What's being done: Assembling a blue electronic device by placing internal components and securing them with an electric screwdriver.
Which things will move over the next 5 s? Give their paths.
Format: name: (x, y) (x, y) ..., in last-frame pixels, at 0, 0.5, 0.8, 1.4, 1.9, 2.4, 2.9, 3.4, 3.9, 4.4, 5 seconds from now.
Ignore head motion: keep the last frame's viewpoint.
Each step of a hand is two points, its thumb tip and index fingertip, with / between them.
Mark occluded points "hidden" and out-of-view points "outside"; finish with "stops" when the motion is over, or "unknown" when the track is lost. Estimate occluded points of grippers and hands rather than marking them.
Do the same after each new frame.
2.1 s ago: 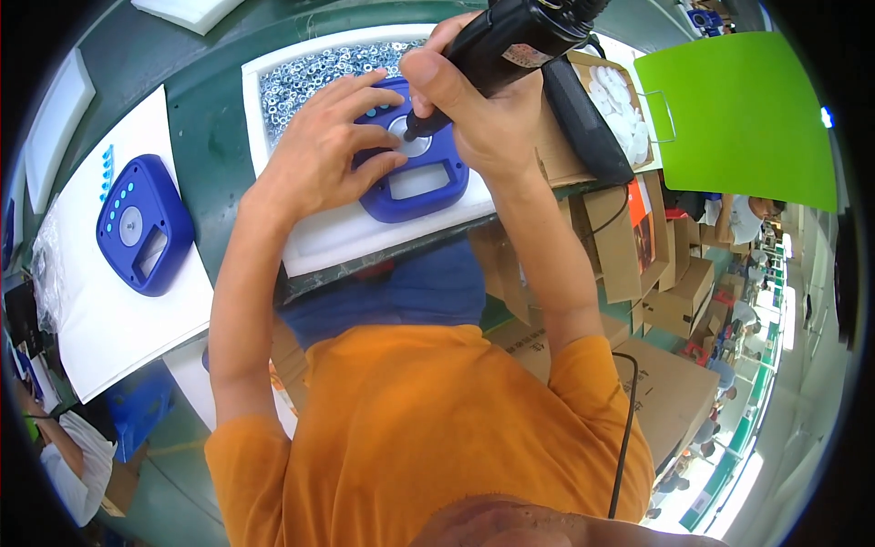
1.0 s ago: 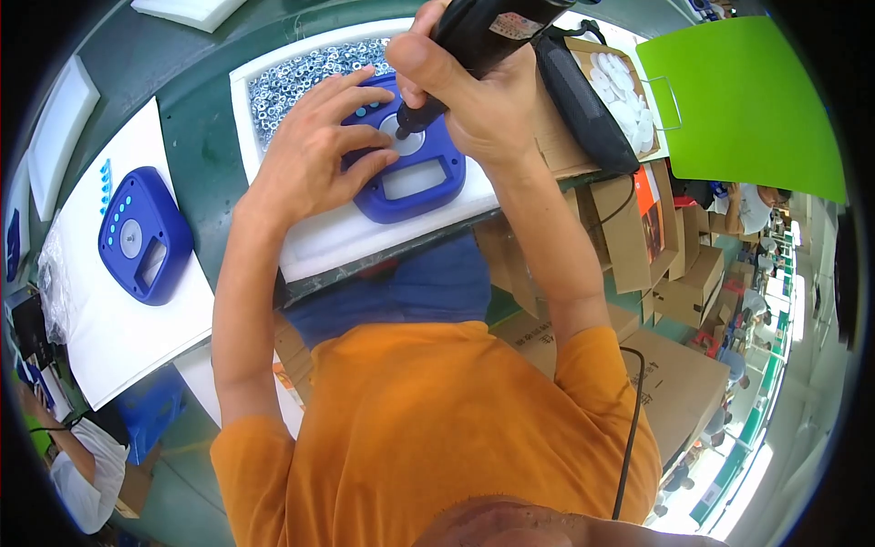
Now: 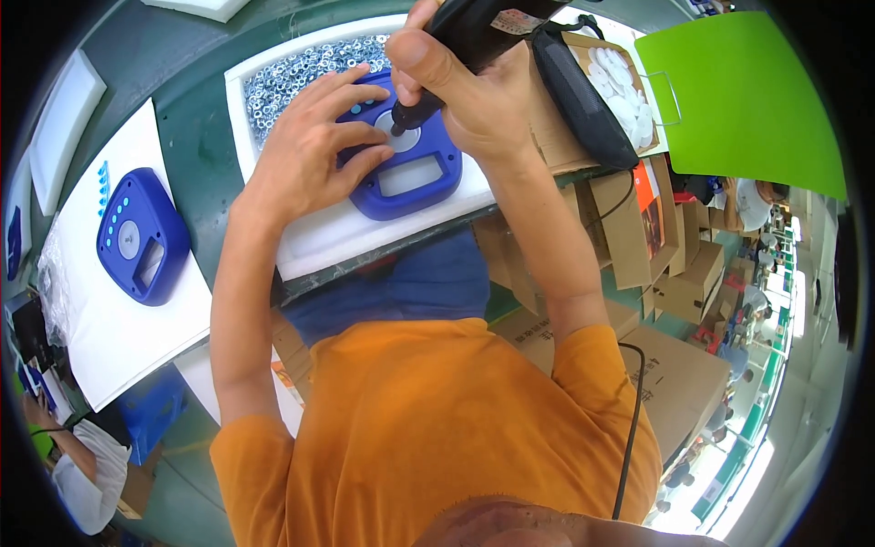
black electric screwdriver: (476, 36) (500, 39) (469, 40) (509, 44) (572, 88) (557, 57) (534, 44) stops
blue device housing: (402, 145) (402, 144) (401, 146) (419, 149) (416, 142) (437, 141) (437, 68) outside outside stops
blue device housing: hidden hidden hidden hidden hidden outside outside outside (438, 19) (398, 66) (396, 139)
left hand: (378, 153)/(375, 142) (378, 152)/(373, 140) (376, 153)/(374, 143) (373, 152)/(370, 141) (371, 148)/(374, 136) (385, 217)/(373, 199) (336, 183)/(328, 155) outside (321, 65)/(373, 10) (296, 82)/(293, 37) (273, 151)/(270, 151)
right hand: (375, 54)/(389, 54) (409, 40)/(427, 23) (372, 63)/(389, 68) (373, 75)/(383, 53) outside (512, 36)/(540, 40) outside outside (497, 64)/(491, 33) (465, 75)/(471, 33) (436, 110)/(434, 109)

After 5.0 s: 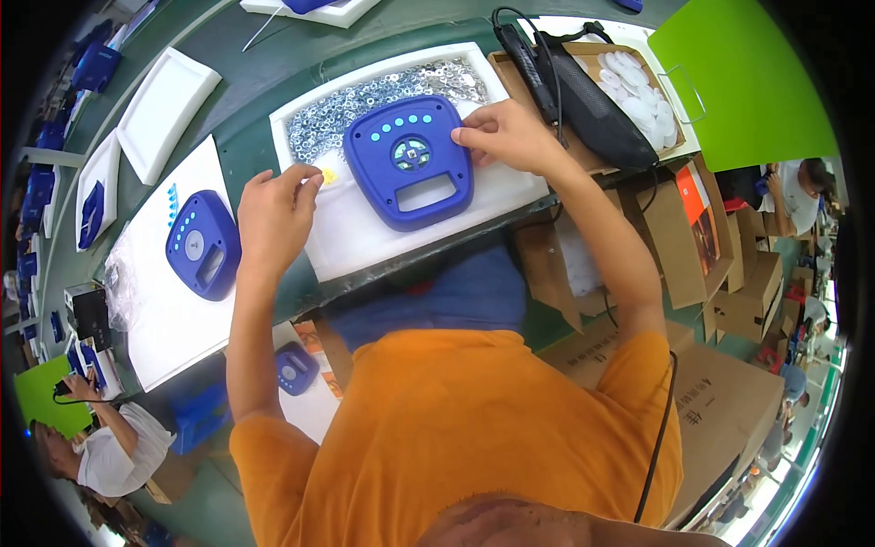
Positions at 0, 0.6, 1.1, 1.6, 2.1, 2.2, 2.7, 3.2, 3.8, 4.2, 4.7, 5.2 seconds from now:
translucent white plastic disc: hidden hidden (604, 63) (607, 60) (411, 151) stops
left hand: (314, 177)/(313, 178) (314, 156)/(315, 155) (313, 144)/(314, 144) (349, 124)/(348, 124) (359, 132)/(358, 131) (362, 134)/(361, 131) (367, 136)/(367, 134) (368, 137)/(368, 130) (376, 138)/(375, 131) (391, 146)/(390, 139) (404, 158)/(407, 148) (394, 168)/(404, 155)
right hand: (451, 135)/(455, 134) (567, 54)/(561, 62) (603, 75)/(613, 71) (608, 62)/(618, 61) (418, 141)/(421, 135) (412, 146)/(418, 138) (487, 87)/(490, 85) (464, 104)/(468, 100) (467, 93)/(472, 89) (422, 157)/(430, 154) (441, 157)/(445, 150) (441, 169)/(443, 158)

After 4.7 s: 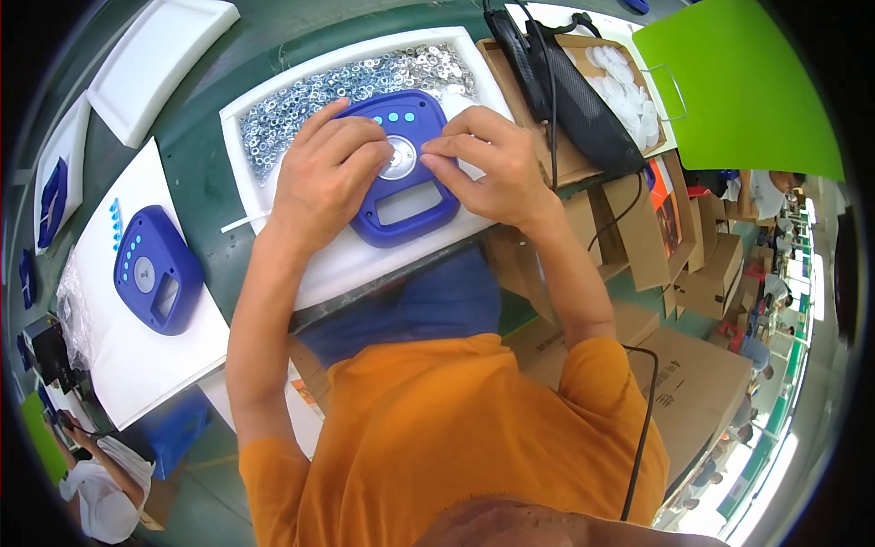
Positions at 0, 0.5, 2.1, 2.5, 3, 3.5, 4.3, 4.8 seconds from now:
black electric screwdriver: (520, 62) (520, 62) (520, 62) (520, 62) (510, 51) (643, 86) (459, 67) (451, 64)
right hand: (426, 160)/(432, 153) (425, 174)/(430, 162) (395, 235)/(407, 185) (402, 219)/(411, 172) (504, 73)/(528, 54) (651, 61)/(644, 31) (354, 100)/(386, 63) (356, 71)/(377, 74)

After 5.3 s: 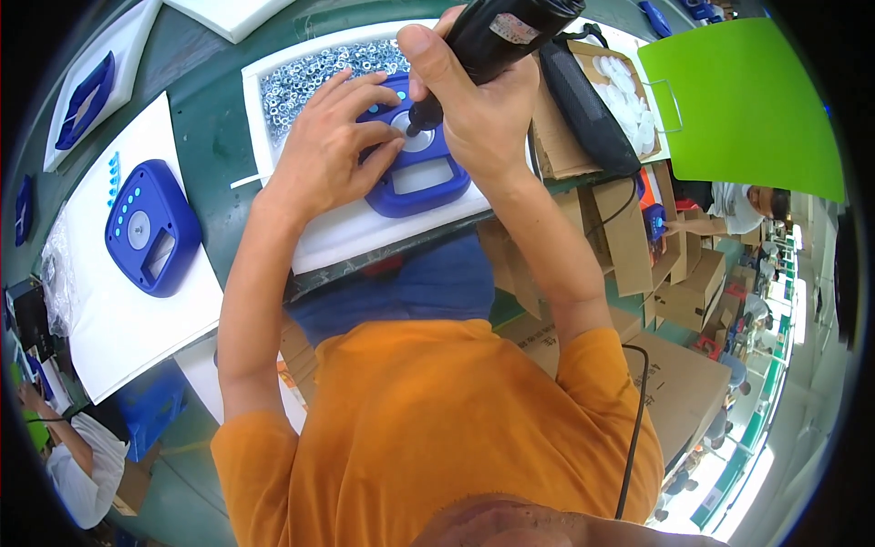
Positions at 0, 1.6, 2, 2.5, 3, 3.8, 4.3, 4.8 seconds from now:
black electric screwdriver: (489, 44) (589, 62) (524, 73) (543, 69) stops
blue device housing: (414, 148) (425, 142) (440, 142) (440, 132) outside outside stops
blue device housing: (85, 100) (85, 100) (85, 100) (85, 100) (85, 100) (151, 45) (343, 155) (407, 116)
translucent white plastic disc: (413, 131) (430, 129) (456, 131) (456, 115) outside outside stops
left hand: (393, 141)/(393, 136) (394, 138)/(396, 132) (380, 160)/(386, 147) (392, 202)/(380, 179) outside (143, 42)/(137, 38) (298, 117)/(296, 101) (259, 116)/(290, 140)
right hand: (400, 45)/(412, 56) (636, 23)/(616, 27) (507, 48)/(533, 52) (487, 93)/(495, 90) (460, 115)/(466, 111) (448, 117)/(451, 111) (396, 127)/(399, 74) (464, 97)/(465, 104)

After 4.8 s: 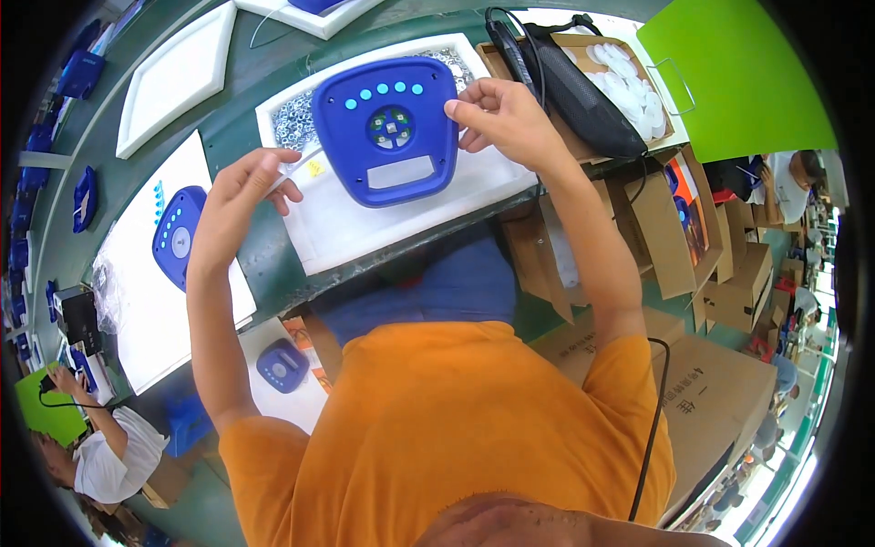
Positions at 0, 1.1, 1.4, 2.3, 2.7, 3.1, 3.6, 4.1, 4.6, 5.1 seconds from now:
blue device housing: (387, 131) (402, 150) stops
translucent white plastic disc: hidden (599, 53) (581, 57) (496, 85) (400, 142) stops
left hand: (265, 147)/(300, 164) (308, 144)/(307, 144) (299, 120)/(298, 119) (354, 118)/(350, 115) (368, 126)/(365, 121) (357, 122)/(354, 118) (355, 120)/(352, 117) (365, 125)/(362, 120) (382, 135)/(381, 128) (396, 146)/(398, 139)
right hand: (443, 107)/(453, 113) (599, 51)/(596, 58) (582, 62)/(581, 55) (512, 87)/(514, 78) (418, 164)/(414, 155) (472, 89)/(474, 82) (458, 91)/(463, 88) (449, 96)/(454, 90) (414, 152)/(421, 145) (441, 132)/(444, 128)

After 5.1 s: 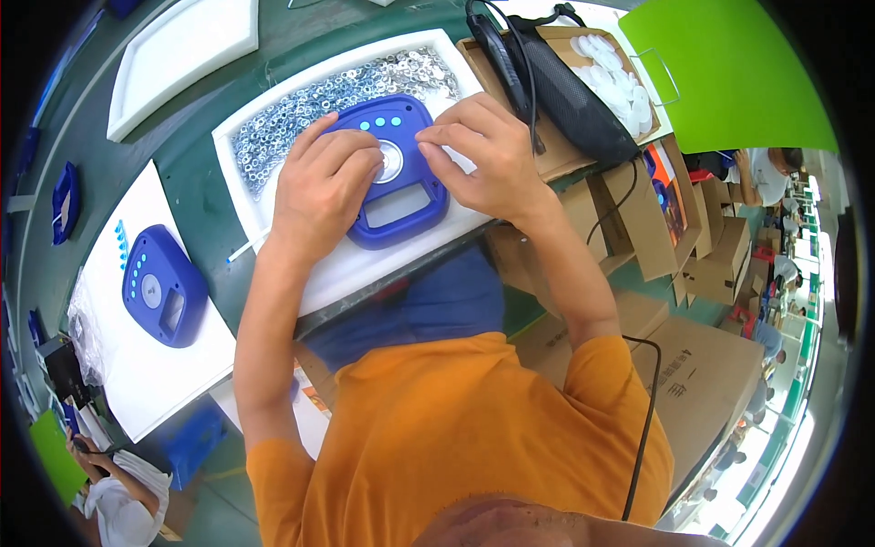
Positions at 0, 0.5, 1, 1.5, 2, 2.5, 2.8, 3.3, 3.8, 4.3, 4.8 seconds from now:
black electric screwdriver: (503, 66) (503, 66) (503, 66) (503, 66) (503, 66) (503, 66) (503, 66) (503, 66) (503, 66) (503, 66) (550, 46)
left hand: (373, 163)/(376, 157) (359, 175)/(363, 167) (376, 190)/(371, 152) (378, 199)/(374, 154) unknown
right hand: (424, 146)/(429, 142) (414, 172)/(412, 157) (396, 229)/(414, 199) (395, 241)/(429, 219) (395, 238)/(432, 219) (396, 239)/(431, 220) (394, 241)/(424, 214) (396, 239)/(429, 217) (396, 234)/(430, 217) (471, 80)/(487, 61) (539, 29)/(559, 31)

